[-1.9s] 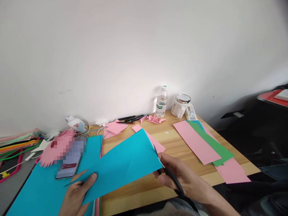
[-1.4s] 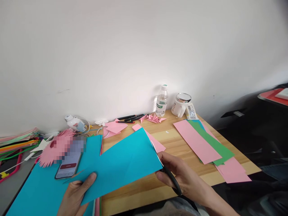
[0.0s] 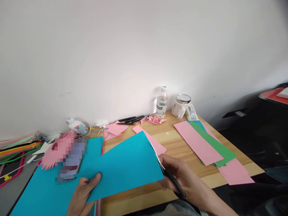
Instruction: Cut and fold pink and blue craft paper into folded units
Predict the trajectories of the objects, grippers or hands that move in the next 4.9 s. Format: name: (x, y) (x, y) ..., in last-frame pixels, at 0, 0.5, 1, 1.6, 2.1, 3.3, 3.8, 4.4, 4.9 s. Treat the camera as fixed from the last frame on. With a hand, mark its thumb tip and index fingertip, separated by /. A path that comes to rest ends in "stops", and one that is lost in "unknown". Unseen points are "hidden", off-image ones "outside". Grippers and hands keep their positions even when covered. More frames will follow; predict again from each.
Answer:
black-handled scissors: (167, 172) (169, 175) (169, 175) (169, 173) (168, 170) (166, 170) (168, 173) (176, 156) (176, 149)
left hand: (104, 175)/(93, 177) (105, 176)/(88, 187) (106, 178)/(91, 182) (105, 173)/(96, 173) (107, 174)/(93, 178) unknown
right hand: (155, 181)/(164, 178) (156, 180)/(163, 177) (157, 181)/(158, 174) (156, 180)/(158, 173) (153, 178)/(158, 172) (155, 182)/(159, 173) (155, 184)/(156, 173) (166, 156)/(164, 152) (163, 148)/(165, 144)

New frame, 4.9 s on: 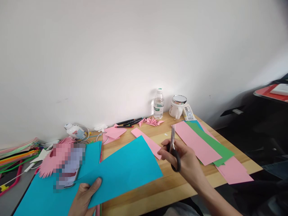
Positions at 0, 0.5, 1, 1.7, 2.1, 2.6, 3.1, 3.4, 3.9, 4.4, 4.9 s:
blue folded paper sheet: (124, 170) (130, 166) (137, 160) (139, 164) (140, 165) (141, 158) (146, 169) (144, 165) (145, 164) stops
black-handled scissors: (173, 151) (169, 137) stops
left hand: (101, 178)/(87, 190) (115, 172)/(116, 171) (121, 166)/(122, 159) (124, 165)/(125, 158) (122, 167)/(124, 161) (131, 182)/(138, 178) (144, 196)/(145, 194) (136, 184)/(138, 174) (144, 190)/(150, 176) (145, 193)/(151, 178) (149, 192)/(152, 178)
right hand: (159, 151)/(162, 146) (172, 139)/(171, 134) (157, 145)/(153, 140) (156, 151)/(154, 143) (157, 153)/(158, 156) (165, 162)/(163, 166) (163, 194)/(163, 191) (155, 175)/(158, 176) (155, 173)/(150, 170) (158, 182)/(149, 173) (155, 179)/(149, 171)

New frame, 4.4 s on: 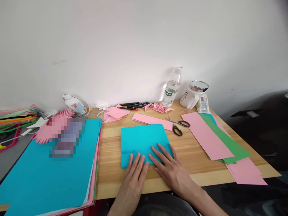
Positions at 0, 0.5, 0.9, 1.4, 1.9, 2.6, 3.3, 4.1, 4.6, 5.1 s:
right hand: (157, 166)/(148, 157) (154, 163)/(148, 155) (155, 163)/(148, 155) (155, 163)/(147, 155) (162, 168)/(152, 156) (166, 169)/(157, 158) (165, 168)/(156, 157) (165, 169)/(156, 158) (159, 163)/(157, 159) (162, 158)/(150, 148)

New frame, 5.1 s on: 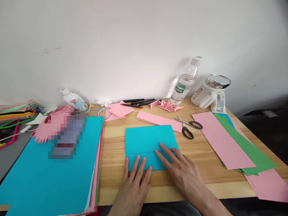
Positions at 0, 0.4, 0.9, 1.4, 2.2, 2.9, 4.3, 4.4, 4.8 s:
left hand: (147, 182)/(153, 168) (144, 181)/(153, 168) (149, 185)/(153, 168) (157, 204)/(155, 169) (159, 207)/(157, 170) (158, 215)/(155, 169) outside/(153, 169) outside/(148, 170) (132, 204)/(131, 173)
right hand: (169, 163)/(156, 152) (169, 162)/(156, 152) (167, 162)/(156, 152) (158, 159)/(156, 152) (165, 175)/(158, 172) (162, 165)/(162, 172) (158, 161)/(161, 165) (157, 160)/(161, 165) (160, 161)/(161, 166)

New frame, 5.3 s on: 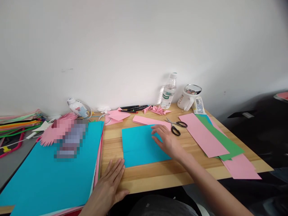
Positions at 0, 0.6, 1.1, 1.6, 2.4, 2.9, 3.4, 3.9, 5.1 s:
blue folded paper sheet: (146, 145) (149, 149) (154, 124) (152, 148) (143, 153) (140, 153) (142, 150) stops
left hand: (128, 188)/(129, 166) (125, 181)/(129, 165) (131, 172)/(127, 159) (135, 175)/(142, 162) (129, 170)/(132, 162) (147, 177)/(145, 159) (134, 169)/(144, 156) (139, 171)/(146, 158) (144, 173)/(146, 158)
right hand: (153, 137)/(151, 136) (149, 132)/(144, 134) (166, 143)/(166, 126) (160, 176)/(154, 160) (153, 162)/(156, 164) (147, 153)/(148, 150) (149, 160)/(146, 153) stops

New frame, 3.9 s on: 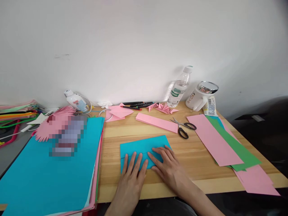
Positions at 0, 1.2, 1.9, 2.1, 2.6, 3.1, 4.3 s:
left hand: (142, 174)/(149, 162) (147, 178)/(149, 161) stops

